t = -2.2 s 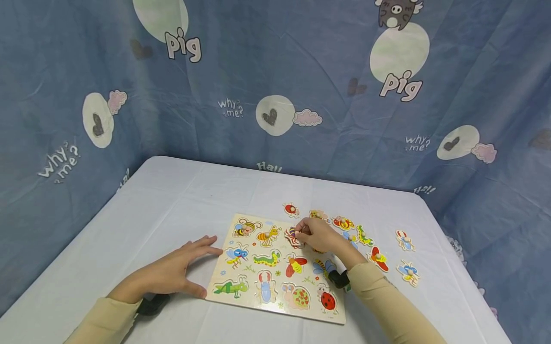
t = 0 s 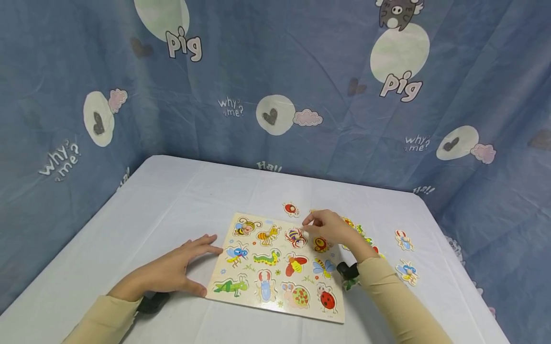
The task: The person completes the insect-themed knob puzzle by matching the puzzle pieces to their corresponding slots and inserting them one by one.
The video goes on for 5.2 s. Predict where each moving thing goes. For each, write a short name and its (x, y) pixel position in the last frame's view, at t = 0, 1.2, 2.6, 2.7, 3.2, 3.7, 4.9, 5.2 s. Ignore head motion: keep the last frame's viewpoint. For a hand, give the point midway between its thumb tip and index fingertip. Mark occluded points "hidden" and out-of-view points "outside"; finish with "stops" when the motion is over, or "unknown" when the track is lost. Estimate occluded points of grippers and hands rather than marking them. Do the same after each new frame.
right hand: (295, 227) (331, 217) (334, 218) (335, 218) (337, 217) stops

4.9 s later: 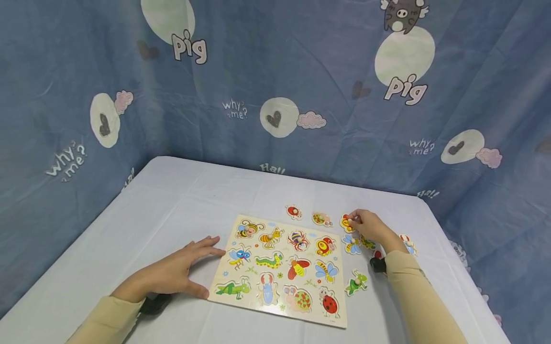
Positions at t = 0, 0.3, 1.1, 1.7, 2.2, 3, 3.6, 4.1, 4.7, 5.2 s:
red and yellow butterfly puzzle piece: (348, 223) (350, 220) (348, 222) (340, 226) (332, 237) (323, 246) stops
right hand: (339, 221) (342, 219) (341, 220) (332, 224) (324, 235) (317, 245) (317, 245) (317, 245) (324, 245) (360, 245)

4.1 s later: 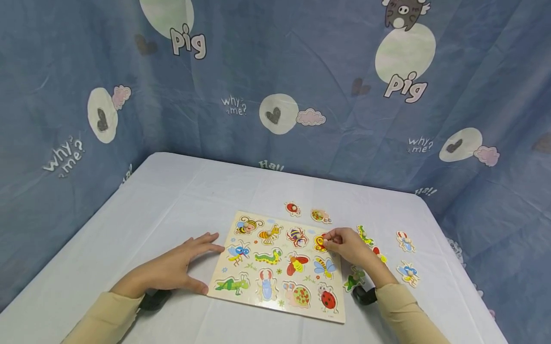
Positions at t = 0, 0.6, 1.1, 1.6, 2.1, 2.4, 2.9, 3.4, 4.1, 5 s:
blue mosquito puzzle piece: (408, 273) (408, 273) (408, 273) (408, 273) (408, 273) (408, 273) (407, 273) (407, 272) (405, 268) (381, 252)
right hand: (315, 242) (323, 241) (358, 242) (386, 253) (398, 269) (399, 272) (398, 272) (398, 272) (396, 267) (370, 250)

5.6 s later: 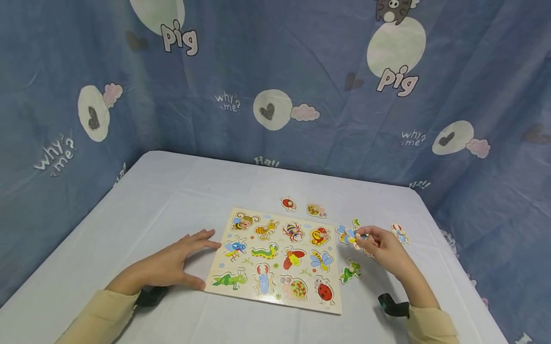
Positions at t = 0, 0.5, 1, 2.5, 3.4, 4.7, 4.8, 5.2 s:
blue mosquito puzzle piece: (356, 238) (328, 234) (301, 233) (238, 244) (234, 249) stops
right hand: (346, 237) (319, 233) (292, 230) (234, 241) (227, 249) (243, 237) (250, 233) (283, 221)

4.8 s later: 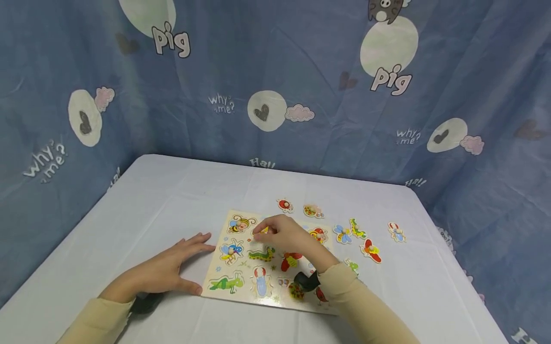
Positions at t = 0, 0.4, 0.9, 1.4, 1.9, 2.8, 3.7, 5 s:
right hand: (247, 236) (280, 223) (313, 215) (338, 207) (348, 212) (347, 225) (350, 227) (352, 228)

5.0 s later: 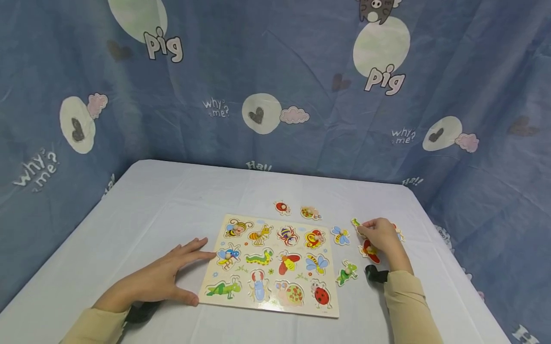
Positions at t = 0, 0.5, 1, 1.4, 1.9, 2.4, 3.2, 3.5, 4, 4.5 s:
green caterpillar puzzle piece: (358, 227) (356, 224) (344, 217) (329, 219) (311, 225) (295, 236) (268, 248) (261, 253) (255, 258) (255, 259)
right hand: (350, 229) (349, 225) (336, 219) (322, 222) (306, 228) (290, 238) (263, 249) (258, 252) (252, 258) (253, 260)

